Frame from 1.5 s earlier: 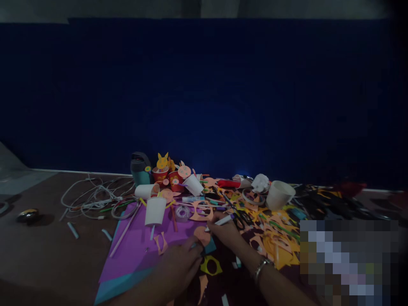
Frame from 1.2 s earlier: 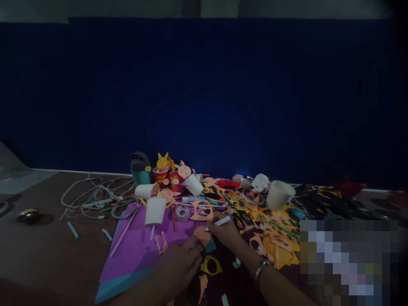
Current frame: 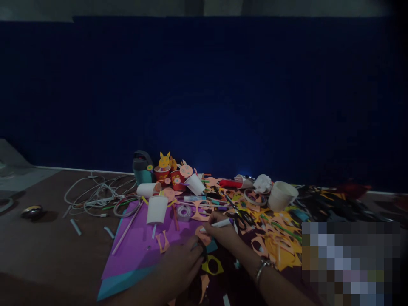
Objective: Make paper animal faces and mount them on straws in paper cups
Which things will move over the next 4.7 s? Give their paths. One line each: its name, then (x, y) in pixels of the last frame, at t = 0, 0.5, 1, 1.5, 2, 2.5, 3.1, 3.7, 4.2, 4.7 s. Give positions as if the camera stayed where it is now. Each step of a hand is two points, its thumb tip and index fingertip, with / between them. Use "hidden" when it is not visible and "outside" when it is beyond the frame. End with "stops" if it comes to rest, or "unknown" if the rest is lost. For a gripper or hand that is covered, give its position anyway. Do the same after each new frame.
right hand: (205, 223)/(211, 227) (205, 226)/(210, 229) (205, 227)/(210, 229) (206, 227)/(211, 229) (206, 227)/(210, 229) (211, 219)/(215, 225) (210, 220)/(215, 227) (211, 219)/(215, 225) (212, 218)/(216, 224) (206, 223)/(211, 226)

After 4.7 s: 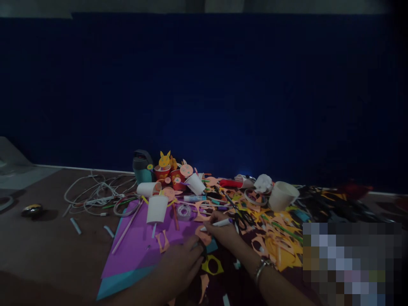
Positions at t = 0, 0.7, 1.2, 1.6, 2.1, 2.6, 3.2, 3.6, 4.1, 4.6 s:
white marker pen: (217, 224) (217, 224) (217, 223) (217, 224) (217, 225) (219, 222) (224, 220) (222, 221) (220, 222) (225, 220)
right hand: (206, 223)/(211, 226) (204, 221)/(210, 226) (205, 220)/(210, 224) (203, 223)/(209, 226) (203, 224)/(210, 227) (206, 219)/(211, 224) (212, 215)/(216, 222) (211, 220)/(216, 225) (209, 219)/(214, 225) (212, 213)/(217, 219)

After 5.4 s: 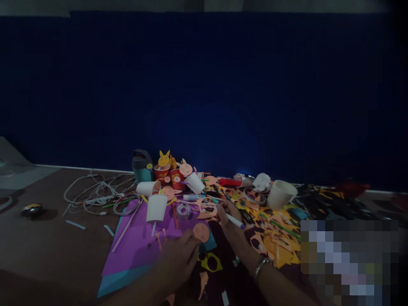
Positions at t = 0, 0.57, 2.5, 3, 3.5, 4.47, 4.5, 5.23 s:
white marker pen: (233, 220) (235, 213) (224, 221) (224, 221) (224, 215) (243, 203) (244, 203) (238, 205)
left hand: (196, 248)/(201, 247) (183, 229)/(188, 223) (195, 249)/(200, 251) (197, 251)/(203, 251) (198, 253)/(206, 252) (192, 240)/(201, 240) stops
right hand: (220, 205)/(218, 212) (217, 206)/(212, 212) (228, 219)/(221, 216) (221, 221)/(219, 220) (217, 213)/(218, 209) (245, 205)/(238, 201) (244, 205)/(238, 202) (226, 204)/(226, 210)

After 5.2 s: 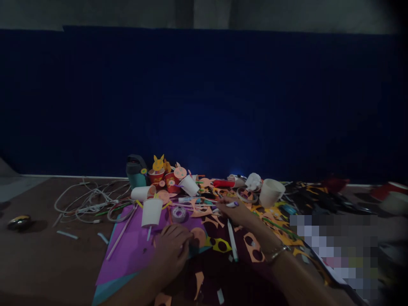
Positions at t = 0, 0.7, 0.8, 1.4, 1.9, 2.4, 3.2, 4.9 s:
white marker pen: (231, 205) (226, 205) (225, 205) (234, 201) (237, 201) (226, 207) (242, 198) (222, 201)
left hand: (187, 241)/(195, 241) (187, 243)/(196, 239) (187, 242)/(196, 240) (188, 241)/(196, 241) (187, 242)/(196, 242) (187, 242)/(197, 240) (187, 242)/(197, 241) (149, 215)/(133, 202)
right hand: (219, 204)/(220, 210) (218, 202)/(218, 206) (216, 204)/(216, 209) (228, 200)/(228, 204) (229, 201)/(230, 205) (222, 205)/(221, 209) (235, 198)/(235, 201) (226, 208)/(220, 206)

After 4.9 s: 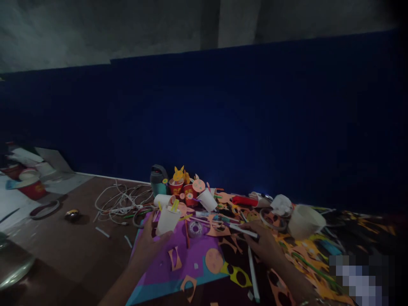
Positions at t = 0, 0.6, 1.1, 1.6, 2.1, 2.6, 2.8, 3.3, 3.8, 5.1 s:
white marker pen: (244, 230) (242, 227) (229, 216) (233, 217) (236, 221) (240, 217) (244, 217) stops
white paper cup with straw and yellow strips: (168, 221) (203, 224) (213, 236) (218, 240) (222, 252) (222, 253) (221, 249) (211, 240) (195, 215) (192, 213)
left hand: (168, 228)/(155, 211) (209, 235)/(199, 218) (213, 250)/(209, 228) (217, 248)/(209, 220) (217, 227)/(222, 218) (222, 228)/(220, 228) (221, 221)/(222, 224) (214, 214)/(211, 218) (199, 193)/(196, 198) (195, 193)/(192, 196)
right hand: (247, 233)/(240, 228) (241, 222)/(237, 221) (217, 219)/(219, 225) (220, 218)/(224, 225) (220, 226)/(221, 227) (220, 225)/(226, 228) (224, 227)/(223, 226) (256, 208)/(252, 212) (245, 227)/(240, 228) (212, 230)/(203, 224)

